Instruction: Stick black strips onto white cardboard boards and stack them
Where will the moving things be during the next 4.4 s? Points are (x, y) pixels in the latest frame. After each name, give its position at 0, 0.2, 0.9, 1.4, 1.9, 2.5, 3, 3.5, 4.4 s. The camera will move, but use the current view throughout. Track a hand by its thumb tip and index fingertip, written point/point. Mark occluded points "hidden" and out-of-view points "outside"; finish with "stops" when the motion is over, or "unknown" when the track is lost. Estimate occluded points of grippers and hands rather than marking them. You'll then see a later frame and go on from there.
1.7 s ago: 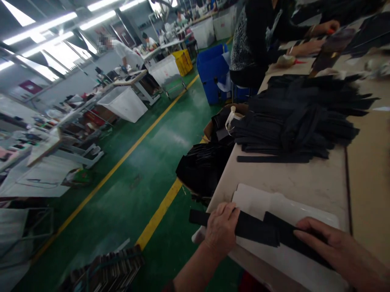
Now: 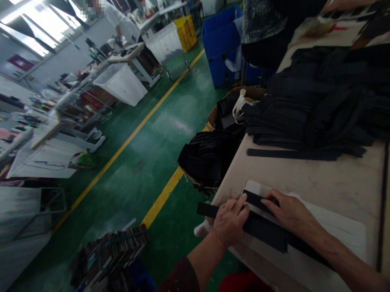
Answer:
bunch of black strips: (247, 224) (247, 223) (240, 221) (237, 220) (237, 220) (240, 214) (240, 214) (240, 230) (285, 245)
black strip: (289, 226) (291, 217) (298, 217) (295, 213) (296, 213) (292, 213) (298, 216) (300, 233) (300, 233)
white cardboard board: (291, 253) (291, 253) (291, 253) (291, 253) (291, 253) (291, 253) (291, 253) (283, 242) (292, 260)
left hand: (246, 222)/(248, 207) (243, 221)/(248, 206) (232, 217)/(245, 204) (231, 215)/(245, 204) (230, 214)/(245, 204) (235, 215)/(247, 200) (239, 212)/(253, 198) (231, 228)/(248, 210) (318, 284)/outside
right hand: (264, 200)/(266, 204) (289, 213)/(290, 211) (348, 239)/(345, 234) (349, 237)/(359, 244) (346, 236)/(353, 241) (343, 247)/(319, 227) (340, 253)/(302, 221) (349, 286)/(346, 261) unknown

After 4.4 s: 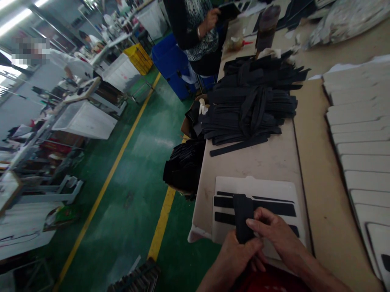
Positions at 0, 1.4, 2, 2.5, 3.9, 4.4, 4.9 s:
bunch of black strips: (244, 219) (247, 219) (241, 218) (236, 243) (231, 205) (231, 205) (227, 205)
black strip: hidden hidden (261, 215) (293, 211) (256, 192) (256, 193) (258, 187)
left hand: (262, 237)/(261, 254) (252, 226)/(266, 243) (251, 225)/(264, 235) (236, 249)/(235, 241) (230, 210)/(227, 194) (230, 210)/(227, 194) (222, 209)/(225, 192)

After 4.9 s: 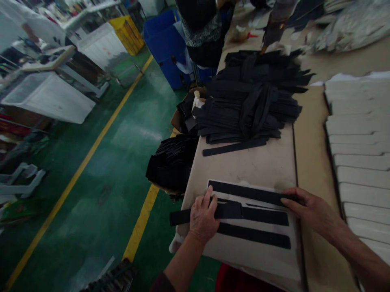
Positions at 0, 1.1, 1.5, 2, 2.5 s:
bunch of black strips: (216, 212) (212, 211) (203, 211) (206, 209) (196, 215)
black strip: (251, 193) (245, 190) stops
left hand: (211, 216)/(215, 197) (207, 215)/(215, 197) (215, 212)/(219, 188) (218, 209)/(221, 188) (203, 212)/(206, 196)

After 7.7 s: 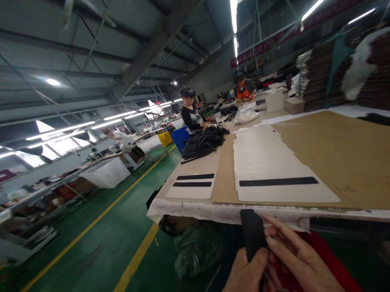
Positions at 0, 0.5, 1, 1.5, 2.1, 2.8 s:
bunch of black strips: (254, 235) (249, 232) (247, 209) (246, 193) (250, 194) (252, 194)
black strip: hidden (262, 232) hidden hidden (267, 167) (266, 173)
right hand: (266, 238)/(258, 217) (262, 239)/(261, 247) unknown

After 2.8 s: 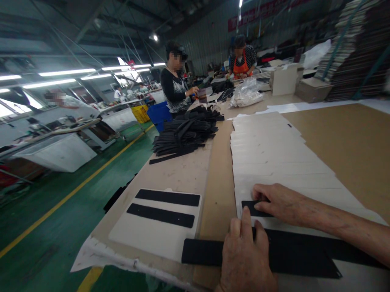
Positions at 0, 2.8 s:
bunch of black strips: (268, 255) (242, 243)
left hand: (263, 265)/(257, 222) (254, 244)/(254, 206)
right hand: (259, 205)/(258, 205) (373, 229)/(319, 204)

